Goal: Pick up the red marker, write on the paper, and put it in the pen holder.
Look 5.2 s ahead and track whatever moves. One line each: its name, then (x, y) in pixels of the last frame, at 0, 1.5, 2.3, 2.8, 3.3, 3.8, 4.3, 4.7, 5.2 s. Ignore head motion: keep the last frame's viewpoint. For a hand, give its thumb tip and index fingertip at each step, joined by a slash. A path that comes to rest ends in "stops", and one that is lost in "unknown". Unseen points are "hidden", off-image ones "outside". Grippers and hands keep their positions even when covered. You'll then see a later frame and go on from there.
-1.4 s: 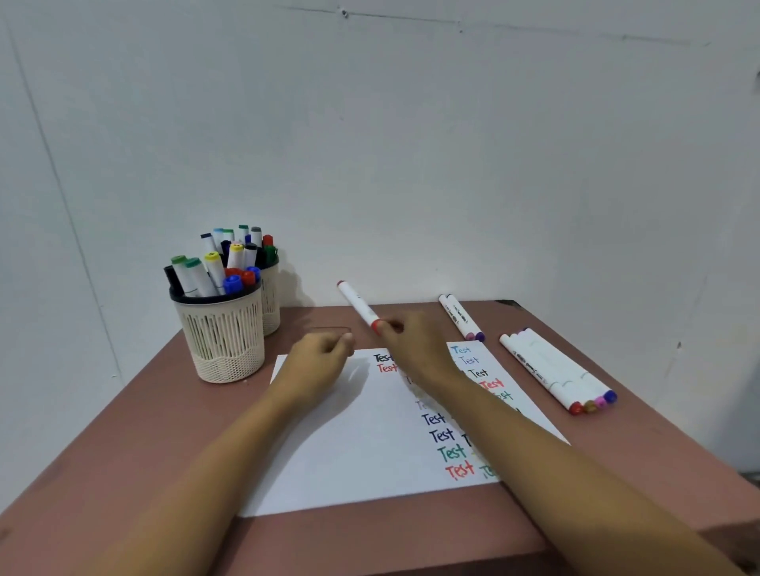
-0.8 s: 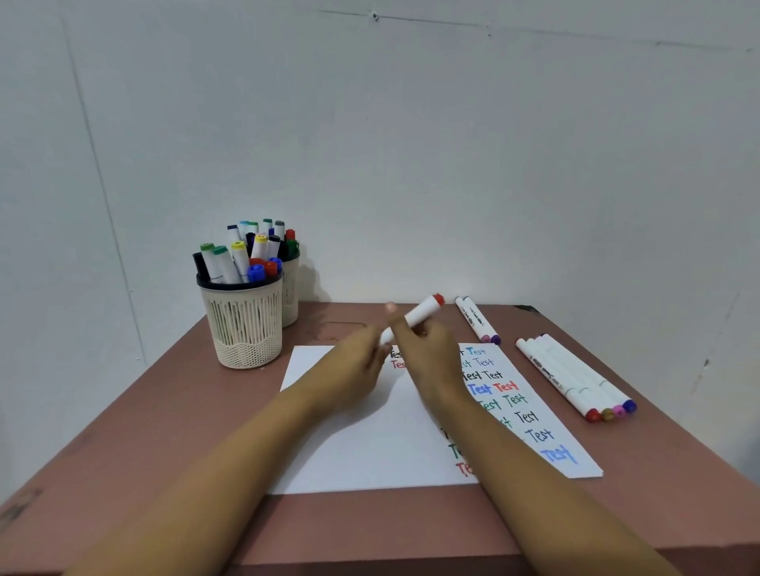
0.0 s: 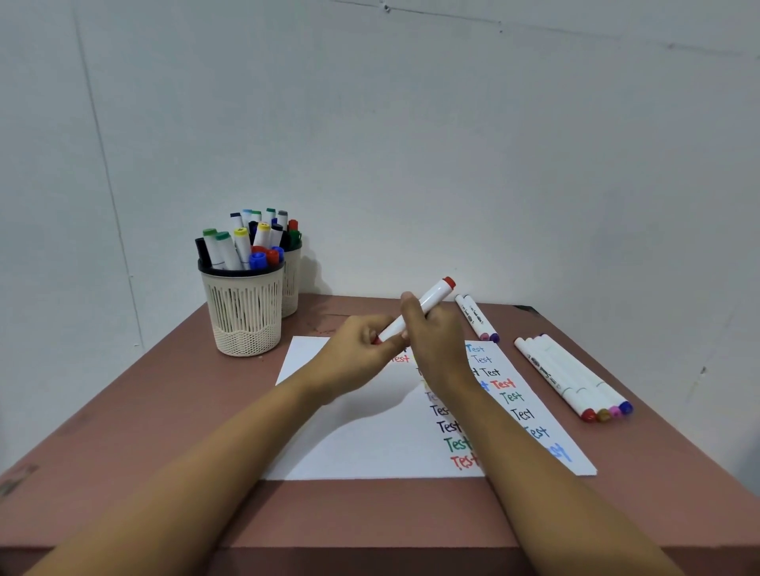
white marker with red cap: (414, 310) (440, 321) (426, 326) (429, 328) (435, 325) (431, 326) (436, 326) (438, 326) (450, 324)
left hand: (411, 328)/(403, 350) (337, 345)/(346, 343) (337, 347)/(344, 345) (338, 348)/(344, 346) (337, 349)/(344, 347) (336, 348)/(344, 347) (338, 347)/(345, 345) (339, 347)/(346, 343) (334, 323)/(347, 309)
right hand: (406, 292)/(418, 329) (416, 333)/(424, 333) (403, 340)/(416, 341) (404, 338)/(421, 340) (410, 333)/(427, 338) (409, 335)/(425, 338) (414, 333)/(430, 336) (415, 332)/(431, 337) (434, 328)/(441, 323)

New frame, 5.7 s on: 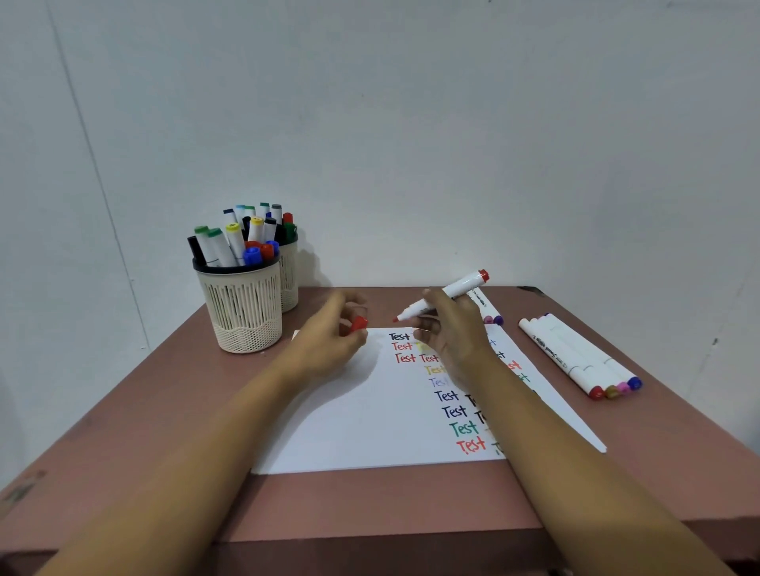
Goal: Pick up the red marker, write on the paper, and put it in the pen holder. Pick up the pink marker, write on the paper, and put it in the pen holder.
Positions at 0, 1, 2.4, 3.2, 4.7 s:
white marker with red cap: (442, 296) (413, 304) (431, 306) (338, 282) hidden
left hand: (364, 328)/(368, 301) (375, 308)/(380, 334) (394, 307)/(400, 337) (336, 245)/(323, 230) (222, 183)/(229, 215)
right hand: (424, 296)/(420, 303) (393, 296)/(391, 306) (436, 293)/(443, 310) (393, 337)/(401, 314) (392, 342)/(393, 337)

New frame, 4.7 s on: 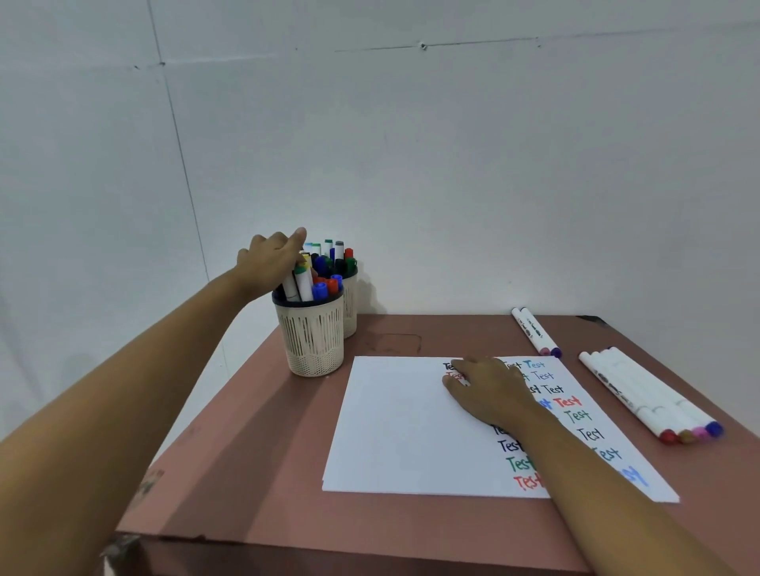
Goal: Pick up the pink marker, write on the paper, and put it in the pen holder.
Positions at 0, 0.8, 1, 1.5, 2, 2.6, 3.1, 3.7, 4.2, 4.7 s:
white marker with pink ends: (528, 331) (528, 331) (528, 331) (508, 323) (454, 338) (476, 345) (539, 342) (495, 353) stops
left hand: (298, 229)/(301, 254) (414, 369)/(421, 369) (414, 369)/(420, 367) (415, 364)/(421, 364) (430, 358)/(421, 332) (443, 361)/(438, 354) (394, 357)/(398, 347) (404, 370)/(404, 365) stops
right hand: (446, 372)/(447, 366) (538, 339)/(525, 321) (546, 342)/(542, 338) (530, 329)/(523, 315) (488, 323)/(483, 320) (451, 336)/(453, 354) (492, 335)/(503, 328) (463, 373)/(474, 375) (464, 373)/(475, 377) (465, 366)/(479, 372)

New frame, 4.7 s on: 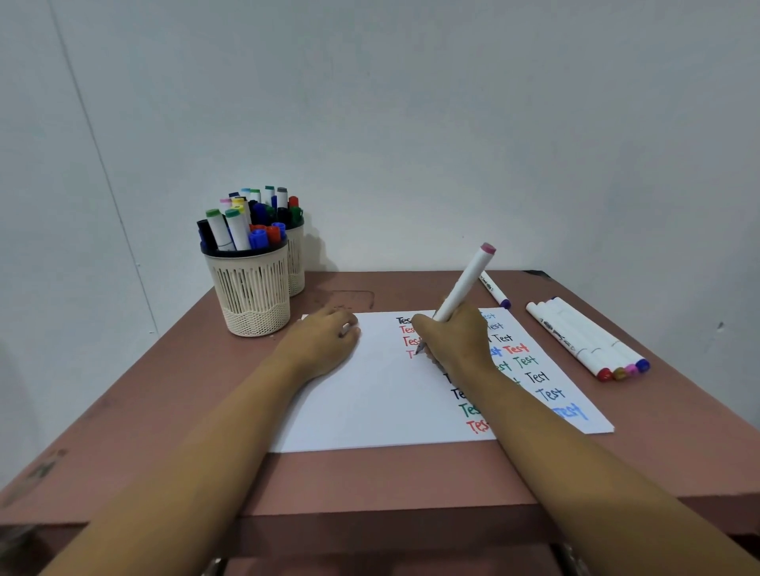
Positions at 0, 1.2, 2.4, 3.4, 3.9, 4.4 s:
white marker with pink ends: (455, 298) (462, 297) (489, 285) (446, 295) (449, 290) (363, 276)
left hand: (356, 326)/(356, 323) (356, 326)/(356, 323) (365, 294)/(349, 309) (402, 321)/(398, 314) (410, 314)/(412, 314) (348, 256)/(348, 251)
right hand: (419, 319)/(433, 324) (431, 316)/(440, 321) (445, 278)/(451, 300) (408, 286)/(414, 312) (413, 284)/(420, 307) (444, 282)/(430, 291)

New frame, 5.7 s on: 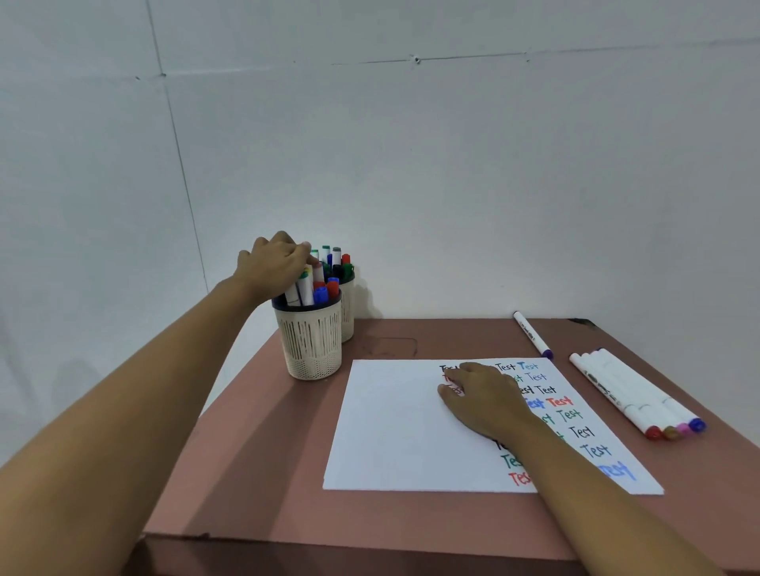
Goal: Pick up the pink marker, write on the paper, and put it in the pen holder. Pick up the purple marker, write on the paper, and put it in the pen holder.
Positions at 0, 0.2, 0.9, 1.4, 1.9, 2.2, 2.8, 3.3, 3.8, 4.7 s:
white marker with purple ends: (532, 334) (532, 334) (532, 334) (510, 315) (450, 323) (425, 351) (459, 363) (503, 364) (498, 382) (476, 389)
left hand: (302, 241)/(315, 262) (302, 238)/(314, 260) (409, 376)/(414, 369) (410, 375)/(416, 367) (412, 356)/(417, 357) (427, 350)/(440, 364) (447, 363)/(440, 384) (417, 349)/(409, 342) (391, 375)/(401, 370) (391, 374)/(401, 369)
right hand: (443, 381)/(443, 365) (443, 379)/(443, 367) (508, 335)/(505, 344) (533, 342)/(522, 307) (476, 329)/(464, 329) (425, 359)/(430, 356) (451, 335)/(458, 362) (510, 316)/(501, 337) (460, 354)/(484, 372) (455, 383)/(463, 387)

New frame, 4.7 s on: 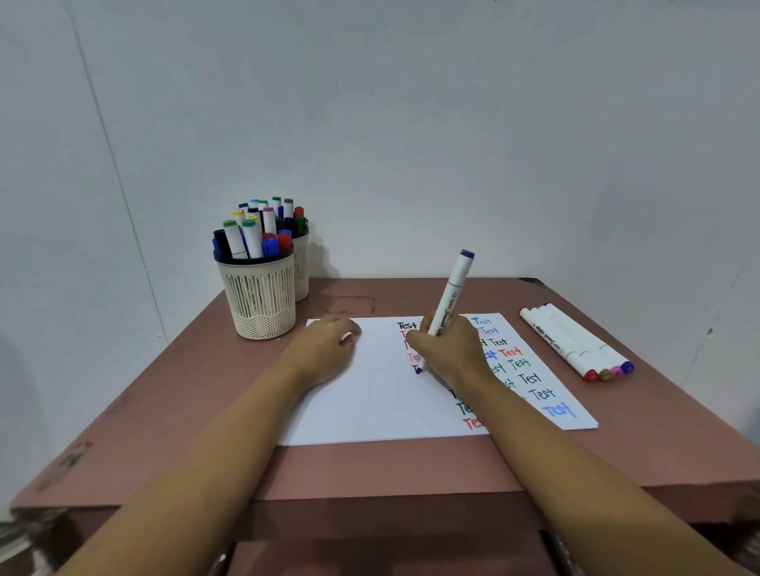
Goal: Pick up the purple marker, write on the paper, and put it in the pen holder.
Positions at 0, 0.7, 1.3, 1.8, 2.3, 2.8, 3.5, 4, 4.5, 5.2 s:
white marker with purple ends: (445, 309) (449, 306) (454, 308) (454, 305) (476, 302) (476, 294) (446, 303) (451, 299) (392, 276) (264, 156)
left hand: (348, 331)/(359, 326) (348, 331)/(359, 327) (349, 332)/(360, 327) (349, 331)/(359, 325) (347, 321)/(347, 331) (357, 321)/(365, 318) (396, 332)/(397, 298) (413, 325)/(402, 351) (354, 274)/(355, 271) (250, 114)/(243, 98)
right hand: (413, 336)/(421, 339) (419, 329)/(426, 337) (423, 327)/(429, 334) (427, 324)/(434, 333) (443, 312)/(450, 327) (451, 285)/(443, 309) (413, 293)/(414, 317) (418, 297)/(431, 317) (476, 271)/(447, 286) (403, 338)/(405, 328)

